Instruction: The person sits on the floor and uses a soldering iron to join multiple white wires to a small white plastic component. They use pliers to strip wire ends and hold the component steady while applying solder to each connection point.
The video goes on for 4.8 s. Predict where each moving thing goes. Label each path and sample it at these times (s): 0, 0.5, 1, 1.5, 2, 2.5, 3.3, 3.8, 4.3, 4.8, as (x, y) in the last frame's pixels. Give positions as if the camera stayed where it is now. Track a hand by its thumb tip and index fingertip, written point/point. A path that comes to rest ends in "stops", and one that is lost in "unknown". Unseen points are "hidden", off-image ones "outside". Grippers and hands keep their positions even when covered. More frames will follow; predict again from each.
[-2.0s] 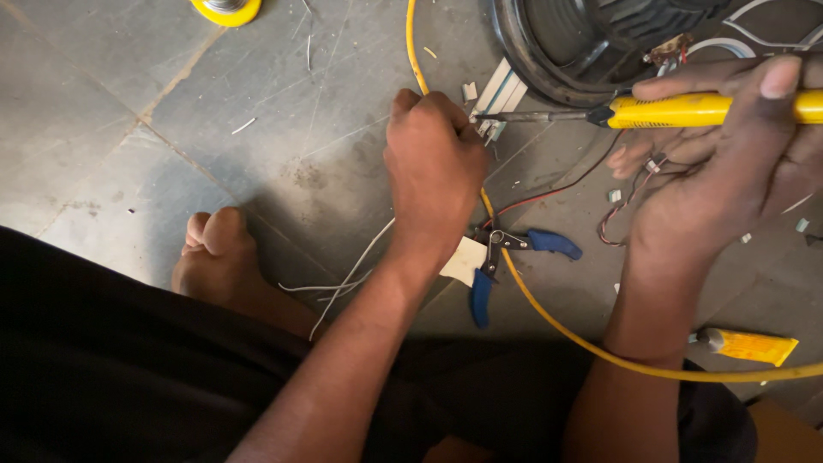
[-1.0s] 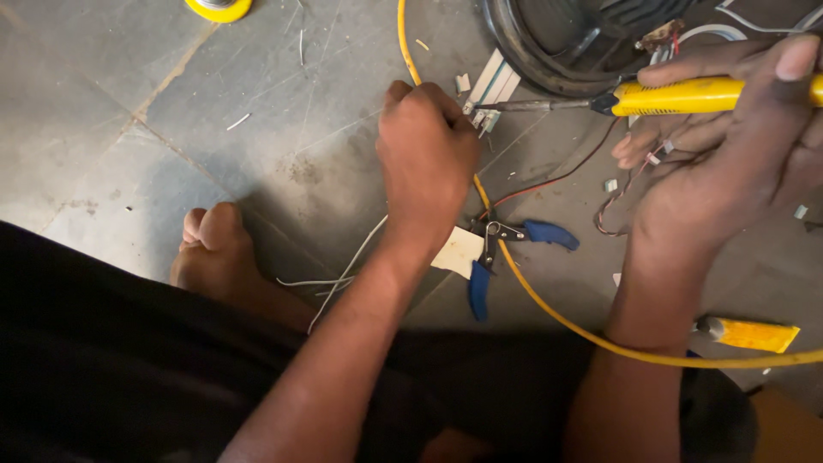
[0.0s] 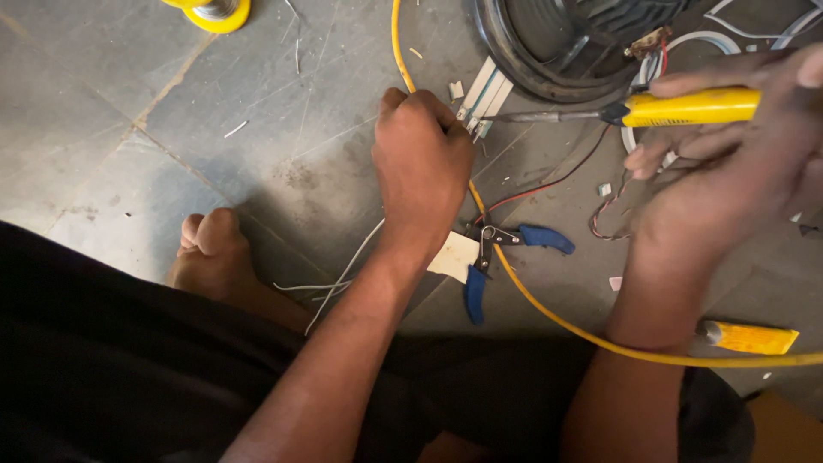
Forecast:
yellow soldering iron: (688, 108) (789, 106) (799, 246) (804, 307) (763, 256) stops
thin white wires: (345, 274) (337, 275) (462, 153) (484, 166) (473, 141) (432, 187) (463, 168) (432, 219) (444, 213) (452, 212)
left hand: (443, 126)/(447, 124) (445, 127)/(443, 120) (448, 161)/(437, 123) (444, 170)/(432, 133) (448, 159)/(431, 135) (445, 137)/(420, 124) (422, 178)/(422, 167) (445, 193)/(426, 192) (451, 173)/(434, 182) (445, 158)/(450, 165)
right hand: (779, 97)/(700, 117) outside/(814, 113) unknown

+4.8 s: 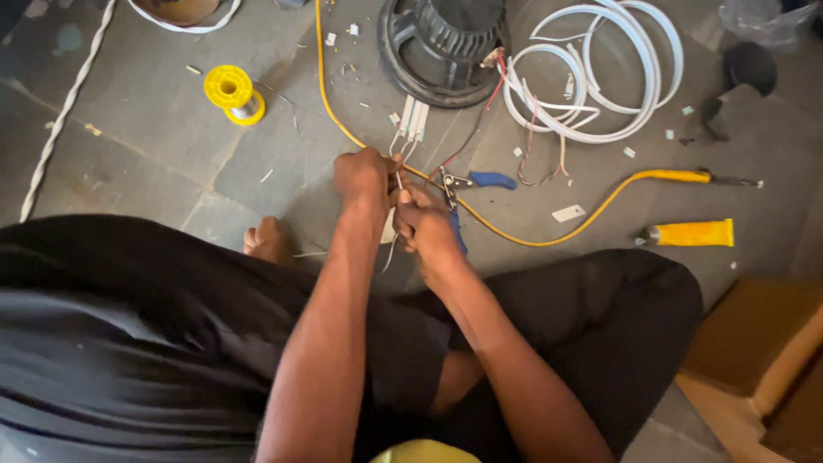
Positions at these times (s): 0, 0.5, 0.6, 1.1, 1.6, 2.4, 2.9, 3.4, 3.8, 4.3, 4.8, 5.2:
black speaker driver: (445, 41) (445, 41) (445, 41) (445, 41) (445, 41) (445, 41) (445, 41) (445, 41) (445, 41) (445, 41) (424, 18) (437, 22)
thin white wires: (399, 183) (401, 177) (400, 176) (398, 181) (393, 184) (402, 178) (397, 159) (401, 152) (399, 141) (368, 188) (283, 265) (277, 261)
cream rectangular board: (388, 228) (388, 228) (388, 228) (388, 228) (388, 228) (388, 228) (388, 228) (414, 211) (410, 217) (394, 223) stops
left hand: (387, 157)/(392, 160) (382, 139)/(392, 145) (378, 137)/(391, 145) (376, 123)/(366, 127) (377, 124)/(374, 128) (390, 141)/(372, 143) (386, 172)/(368, 139) (380, 154)/(372, 157) (365, 149)/(359, 141) (389, 135)/(362, 116) (387, 165)/(379, 136) (389, 163)/(390, 148)
right hand: (397, 193)/(392, 208) (405, 193)/(395, 210) (406, 195)/(396, 213) (405, 196)/(393, 215) (395, 204)/(387, 222) (405, 203)/(393, 209) (377, 235)/(374, 224) (395, 210)/(391, 209) (425, 196)/(418, 190) (428, 156)/(425, 158) (401, 43)/outside (413, 25)/outside

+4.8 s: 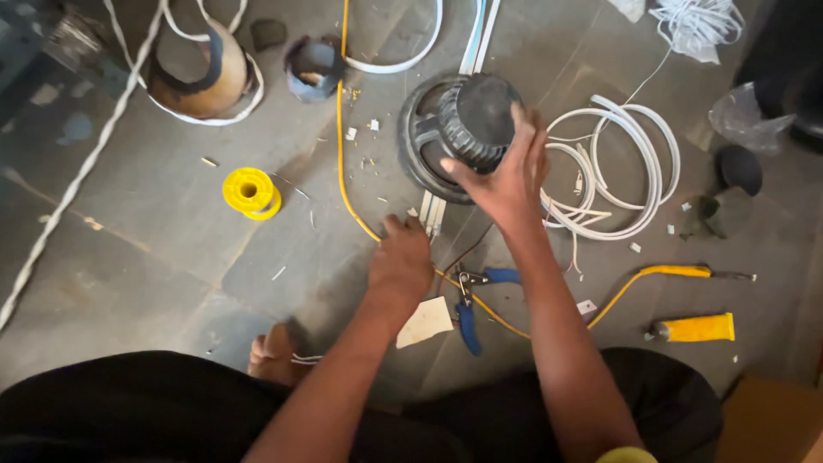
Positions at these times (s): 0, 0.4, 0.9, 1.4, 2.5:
black speaker driver: (464, 134) (473, 136) (506, 158) (496, 180) (490, 160)
bundle of white LED strips: (432, 211) (436, 214) (422, 183) (455, 90) (459, 150)
thin white wires: (306, 359) (299, 354) (361, 318) (341, 266) (415, 349)
left hand: (416, 260)/(409, 231) (417, 256)/(418, 241) (383, 231)/(382, 222) (362, 153)/(349, 161) (403, 201)/(388, 217)
right hand: (446, 160)/(522, 103) (456, 142)/(524, 94) (505, 150)/(588, 114) (475, 186)/(552, 123) (455, 170)/(441, 154)

